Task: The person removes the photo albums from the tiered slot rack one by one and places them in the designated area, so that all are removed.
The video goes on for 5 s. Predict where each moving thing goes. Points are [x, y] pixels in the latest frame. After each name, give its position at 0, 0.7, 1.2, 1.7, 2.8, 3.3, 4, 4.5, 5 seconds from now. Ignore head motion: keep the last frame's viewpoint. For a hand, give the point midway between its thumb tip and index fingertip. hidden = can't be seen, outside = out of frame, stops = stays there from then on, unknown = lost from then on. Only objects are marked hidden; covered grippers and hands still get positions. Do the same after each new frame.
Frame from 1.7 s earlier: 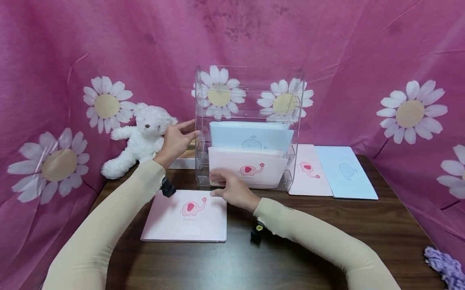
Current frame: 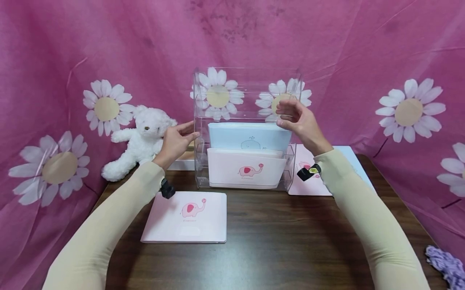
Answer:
blue whale photo album: [249, 141] [249, 141] [249, 141] [248, 139] [253, 127] [260, 118] [262, 127] [263, 151] [266, 181]
right hand: [283, 111] [272, 127] [271, 128] [270, 124] [281, 106] [292, 99] [298, 107] [295, 129] [295, 158]

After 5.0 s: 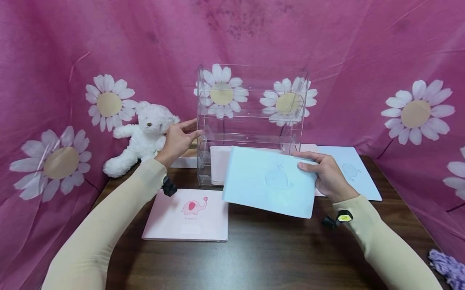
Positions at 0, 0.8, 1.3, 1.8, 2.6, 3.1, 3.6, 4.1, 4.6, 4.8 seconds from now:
blue whale photo album: [270, 181] [271, 212] [268, 218] stops
right hand: [300, 158] [289, 189] [286, 196] [284, 198] [284, 199] [286, 196] [291, 178] [292, 153] [274, 147] [270, 149]

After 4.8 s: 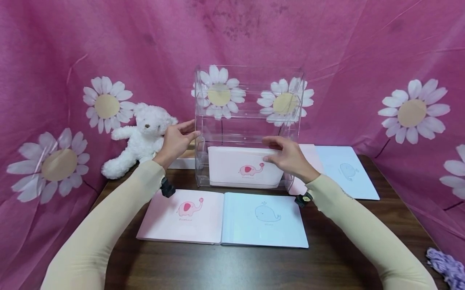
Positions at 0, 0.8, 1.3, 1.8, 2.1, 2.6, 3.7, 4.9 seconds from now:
pink elephant photo album: [247, 168] [242, 168] [241, 166] [243, 163] [248, 156] [263, 149] [336, 171] [352, 221]
right hand: [267, 149] [260, 157] [259, 156] [262, 151] [271, 143] [293, 134] [371, 151] [366, 197]

